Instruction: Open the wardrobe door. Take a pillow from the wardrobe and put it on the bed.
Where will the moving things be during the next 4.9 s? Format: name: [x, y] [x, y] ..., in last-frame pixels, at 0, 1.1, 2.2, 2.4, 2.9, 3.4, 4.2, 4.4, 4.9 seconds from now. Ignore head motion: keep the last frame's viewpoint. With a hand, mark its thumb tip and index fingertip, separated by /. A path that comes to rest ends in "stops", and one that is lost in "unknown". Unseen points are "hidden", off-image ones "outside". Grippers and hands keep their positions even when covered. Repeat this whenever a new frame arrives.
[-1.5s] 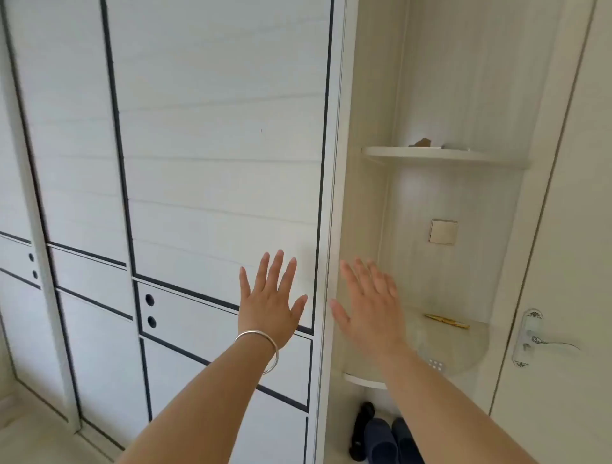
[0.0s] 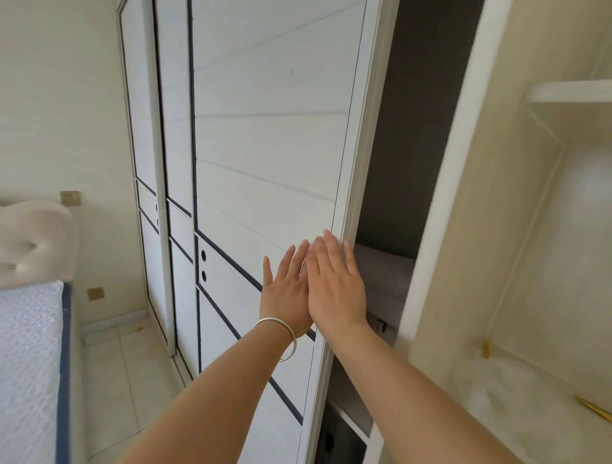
white sliding wardrobe door with black trim: [273, 225] [210, 183] [186, 171] [188, 172] [213, 224] stops
pink pillow with blue quilted panel: [384, 277] [384, 277] [384, 277] [384, 277] [384, 277] [384, 277] [403, 314] [398, 314] [390, 315]
left hand: [322, 290]/[314, 245] [244, 217]/[232, 186] [215, 196]/[204, 174] [214, 197]/[212, 183] [240, 211]/[238, 186] [317, 240]/[308, 227] [323, 260]/[293, 266] [317, 266]/[296, 267] [307, 278]/[299, 274]
right hand: [306, 274]/[310, 237] [234, 192]/[250, 185] [207, 181]/[221, 176] [208, 181]/[221, 177] [241, 189]/[242, 191] [321, 226]/[321, 228] [344, 234]/[349, 231] [348, 230]/[359, 221] [343, 220]/[367, 216]

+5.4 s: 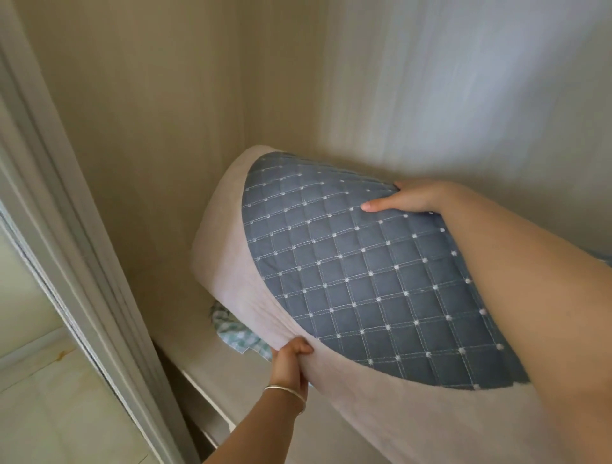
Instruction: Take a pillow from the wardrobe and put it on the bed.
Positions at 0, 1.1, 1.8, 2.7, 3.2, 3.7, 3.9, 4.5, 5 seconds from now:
pink pillow with blue quilted panel: [378, 311] [350, 299] hidden hidden outside outside outside outside outside
left hand: [310, 351]/[307, 342] [173, 250]/[186, 204] unknown
right hand: [359, 206]/[385, 187] [567, 122]/[504, 147] outside/[482, 250] outside outside outside outside outside outside

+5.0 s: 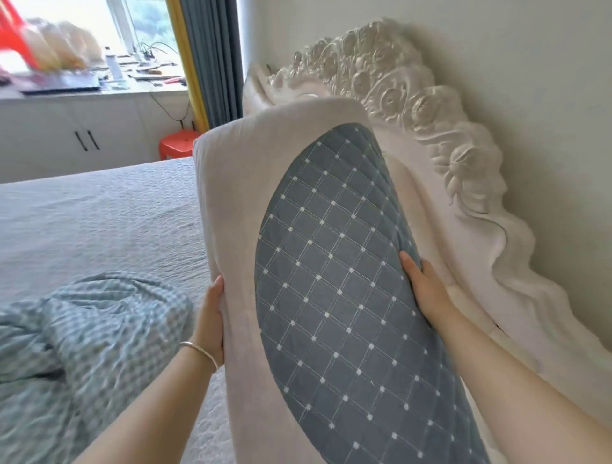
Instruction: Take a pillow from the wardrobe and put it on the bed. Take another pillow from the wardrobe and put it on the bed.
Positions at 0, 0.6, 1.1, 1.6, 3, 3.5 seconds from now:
pink pillow with blue quilted panel: [320, 297] [298, 294] [290, 298] [292, 298] [213, 400] hidden
left hand: [227, 274]/[254, 291] [238, 288]/[251, 292] [251, 286]/[242, 288] [260, 287]/[256, 289] outside unknown
right hand: [400, 251]/[400, 258] [336, 269]/[338, 266] [314, 269]/[322, 265] [317, 286]/[330, 275] outside unknown

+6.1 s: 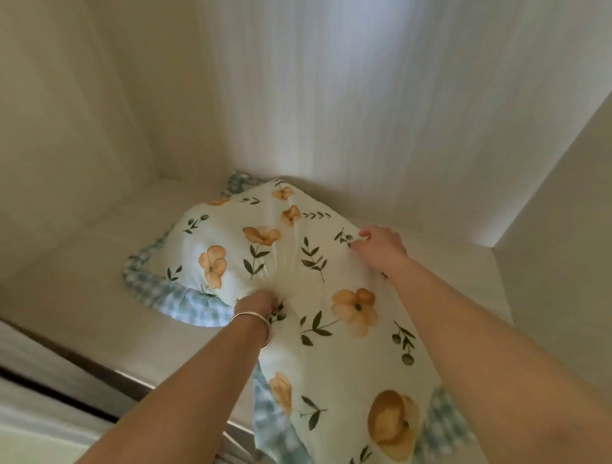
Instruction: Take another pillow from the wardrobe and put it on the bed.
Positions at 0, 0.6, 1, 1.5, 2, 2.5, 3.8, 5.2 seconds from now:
floral pillow with checked ruffle: [311, 311] [289, 329] [275, 323] [224, 318] outside hidden outside hidden
left hand: [275, 301]/[271, 300] [246, 271]/[239, 287] [215, 260]/[198, 255] [73, 259]/[91, 227] unknown
right hand: [354, 241]/[359, 233] [326, 248]/[349, 267] [330, 234]/[339, 249] [352, 211]/[351, 226] [273, 283]/[263, 266] unknown

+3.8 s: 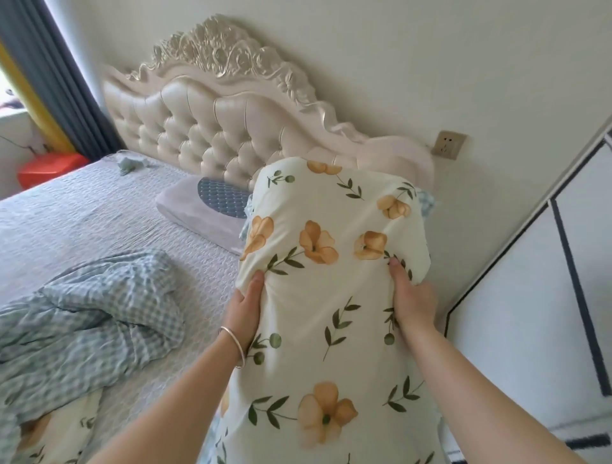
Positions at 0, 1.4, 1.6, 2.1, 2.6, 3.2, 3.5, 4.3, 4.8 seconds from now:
floral pillow with checked ruffle: [330, 320] [263, 188] [256, 195] [255, 206] [254, 202] [255, 195] [258, 196] [259, 192] [265, 173]
left hand: [258, 269]/[260, 269] [210, 198]/[211, 216] [217, 201]/[211, 214] [220, 226]/[224, 238] [209, 231]/[211, 241] [216, 230]/[214, 238] [228, 225]/[232, 240] [251, 211]/[236, 220] [237, 195]/[233, 197]
right hand: [395, 257]/[395, 266] [264, 166]/[262, 166] [263, 172]/[261, 175] [274, 191]/[273, 198] [279, 185]/[282, 190] [277, 174]/[287, 182] [282, 178]/[288, 183] [289, 183]/[288, 183] [259, 191]/[263, 194]

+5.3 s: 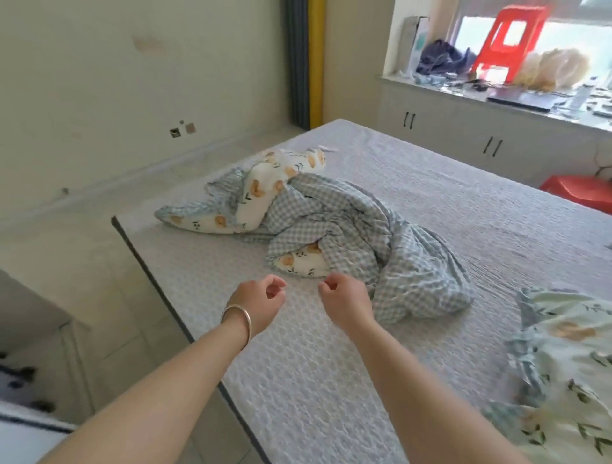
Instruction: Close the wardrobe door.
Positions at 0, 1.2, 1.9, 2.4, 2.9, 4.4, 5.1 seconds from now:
white sliding wardrobe door with black trim: [24, 435] [24, 435] [24, 435] [24, 435] hidden outside outside
left hand: [284, 290]/[287, 287] outside outside outside outside outside outside
right hand: [322, 282]/[319, 292] outside outside outside outside outside outside

